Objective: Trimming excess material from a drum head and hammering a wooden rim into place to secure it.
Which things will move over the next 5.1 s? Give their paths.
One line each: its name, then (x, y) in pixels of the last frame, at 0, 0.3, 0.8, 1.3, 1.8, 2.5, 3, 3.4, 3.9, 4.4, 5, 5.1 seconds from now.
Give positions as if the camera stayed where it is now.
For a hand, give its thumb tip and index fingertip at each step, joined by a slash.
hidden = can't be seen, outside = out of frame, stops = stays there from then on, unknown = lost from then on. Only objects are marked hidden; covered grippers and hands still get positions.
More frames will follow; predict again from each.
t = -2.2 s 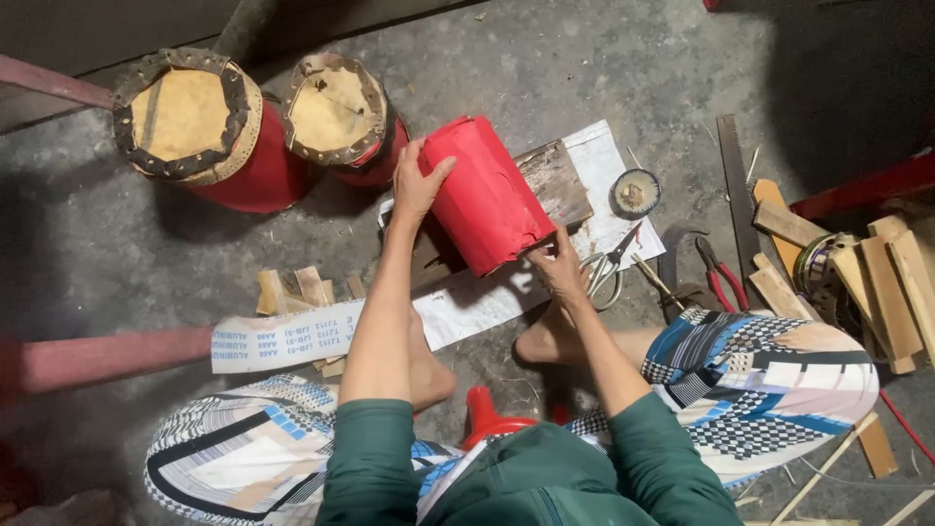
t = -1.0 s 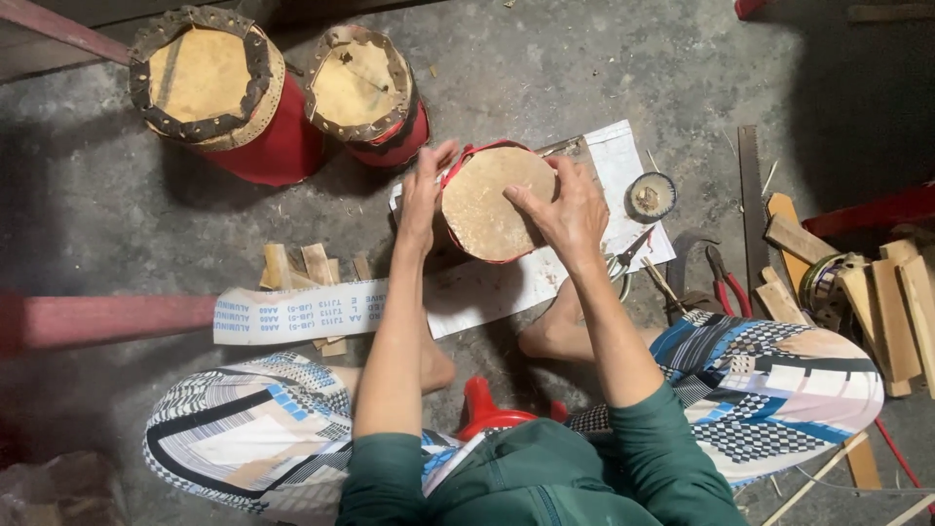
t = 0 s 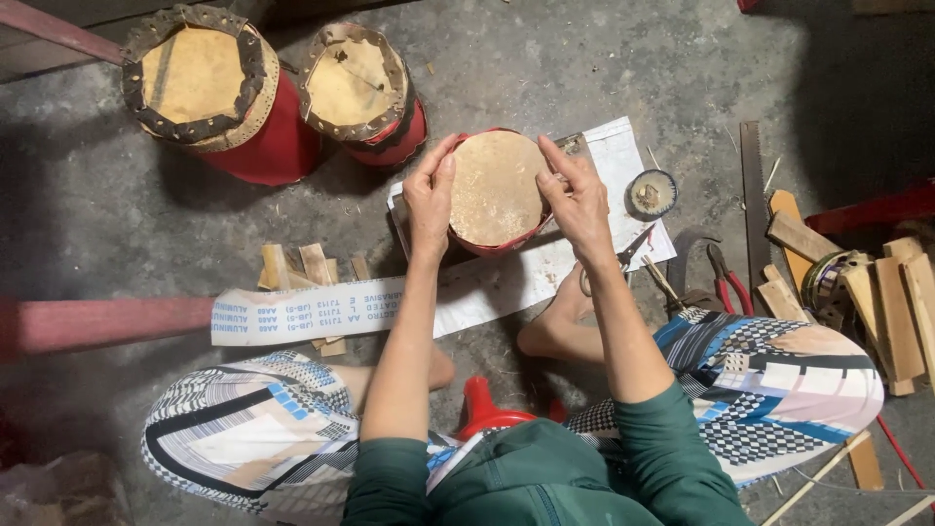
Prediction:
left hand: (451, 155)/(453, 131) (455, 154)/(453, 131) (462, 174)/(442, 156) (459, 178)/(450, 157) (459, 172)/(460, 153) (462, 163)/(457, 134) (462, 158)/(460, 133) (466, 174)/(450, 139) (491, 188)/(439, 141) stops

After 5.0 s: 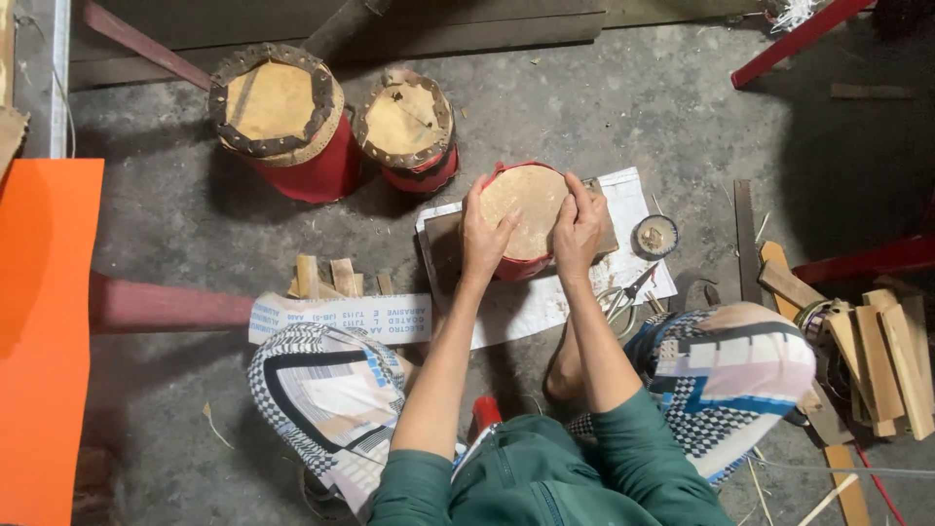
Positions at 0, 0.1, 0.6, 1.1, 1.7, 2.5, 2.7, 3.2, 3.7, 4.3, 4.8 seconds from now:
red-wrapped drum body: (522, 224) (521, 224) (520, 219) (514, 217) (513, 217) (520, 219) (529, 220) (539, 226) (545, 224) (551, 214) (543, 218)
handful of wooden slats: (874, 361) (874, 361) (874, 361) (874, 361) (874, 361) (874, 361) (874, 361) (874, 361) (874, 361) (875, 350) (735, 322)
left hand: (520, 210)/(484, 173) (519, 210)/(484, 174) (517, 210)/(483, 171) (545, 224)/(552, 191) (553, 229)/(554, 191) (550, 235)/(550, 192) (551, 224)/(548, 181) stops
right hand: (571, 199)/(568, 176) (570, 199)/(566, 177) (569, 198)/(563, 177) (568, 201)/(560, 180) (566, 202)/(563, 174) (537, 347)/(525, 349) (611, 458)/(590, 464) (804, 494)/(789, 498) (841, 369)/(932, 367) (865, 365)/(924, 350) (732, 345)/(751, 321)

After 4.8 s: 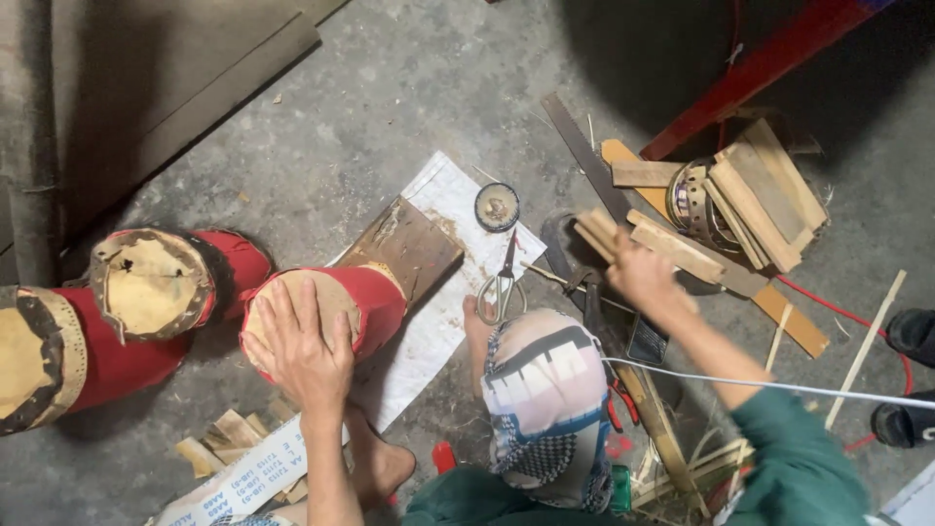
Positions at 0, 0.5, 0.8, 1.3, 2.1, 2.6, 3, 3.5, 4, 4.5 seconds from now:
handful of wooden slats: (609, 243) (592, 272) stops
bundle of bamboo and leather rings: (701, 202) (701, 202) (696, 198) (695, 191) (693, 191) (694, 195) (745, 226) (771, 244) (664, 271) (663, 274)
right hand: (613, 271)/(619, 237) (650, 216)/(708, 185) (678, 224)/(710, 249) (663, 225)/(719, 199) (673, 222)/(715, 195) (678, 209)/(707, 205) (754, 212)/(770, 201) (799, 246)/(799, 218) (590, 318)/(614, 280) (688, 263)/(710, 250)

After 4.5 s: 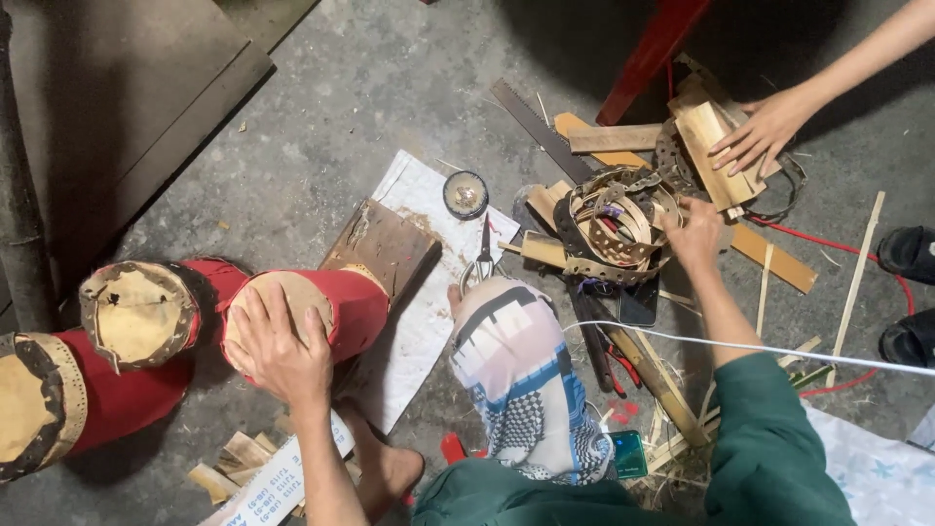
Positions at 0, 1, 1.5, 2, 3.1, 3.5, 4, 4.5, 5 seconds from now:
dark perforated leather strip: hidden hidden hidden hidden hidden (592, 235) (600, 263) (702, 279) (580, 500)
brown perforated leather strip: (675, 197) (688, 158) (654, 180) (717, 180) (632, 273) (696, 232) (689, 242) stops
left hand: (314, 308)/(277, 285) (308, 306)/(273, 284) (308, 304)/(274, 283) (307, 307)/(274, 288) (315, 313)/(281, 290) (314, 313)/(280, 289) (312, 315)/(279, 291) (309, 316)/(278, 291) (284, 316)/(260, 293)
right hand: (660, 216)/(679, 201) (702, 185)/(716, 178) (653, 220)/(668, 213) (687, 221)/(707, 214) (655, 293)/(631, 269) (698, 247)/(716, 227) (592, 302)/(614, 282) (761, 284)/(777, 253) (706, 485)/(675, 433)

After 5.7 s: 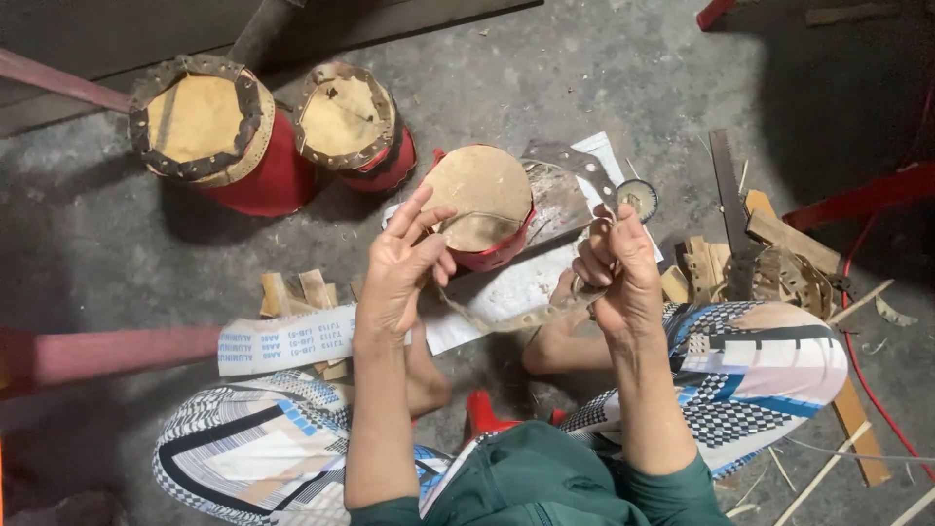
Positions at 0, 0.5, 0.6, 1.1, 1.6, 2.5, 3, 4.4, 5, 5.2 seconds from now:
dark perforated leather strip: (514, 321) (483, 262) (481, 259) (479, 249) (481, 247) (484, 250) (485, 254) (483, 252) (475, 253) (470, 253)
left hand: (448, 241)/(429, 188) (369, 210)/(379, 206) (372, 208)/(381, 205) (379, 179)/(389, 177) (400, 155)/(409, 149) (447, 141)/(456, 133) (427, 138)/(438, 137) (430, 151)/(430, 145) (438, 159)/(432, 144) (439, 160)/(431, 142)
right hand: (614, 223)/(600, 208) (589, 179)/(588, 187) (583, 175)/(585, 177) (558, 145)/(558, 143) (547, 138)/(546, 135) (527, 129)/(521, 124) (513, 136)/(506, 136) (529, 132)/(517, 125) (550, 194)/(554, 171) (489, 203)/(503, 163)

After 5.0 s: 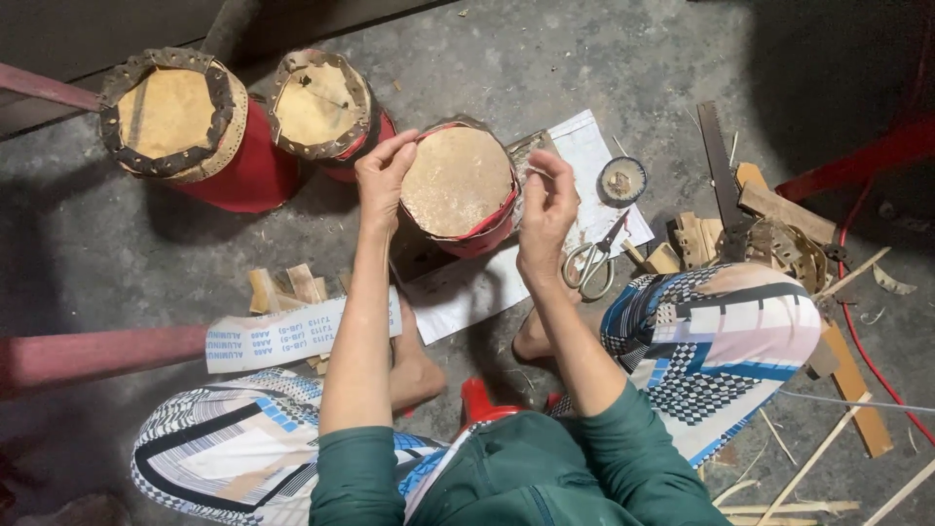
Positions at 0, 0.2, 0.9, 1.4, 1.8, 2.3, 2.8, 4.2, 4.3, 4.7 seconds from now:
dark perforated leather strip: (462, 240) (457, 240) (453, 242) (454, 121) stops
brown perforated leather strip: (818, 358) (818, 358) (818, 358) (818, 358) (818, 358) (818, 358) (818, 358) (818, 358) (818, 358) (813, 328)
left hand: (418, 144)/(412, 129) (421, 145)/(411, 127) (425, 143)/(414, 124) (492, 206)/(481, 155) (506, 212)/(489, 161) (503, 210)/(486, 160) (507, 210)/(488, 158) (492, 197)/(484, 151) stops
right hand: (533, 174)/(536, 150) (471, 187)/(483, 144) (455, 204)/(472, 157) (478, 190)/(483, 155) (522, 213)/(538, 173) (488, 265)/(478, 243) (470, 302)/(454, 289) (854, 379)/(848, 365) (849, 359)/(851, 351) (836, 333)/(844, 329)

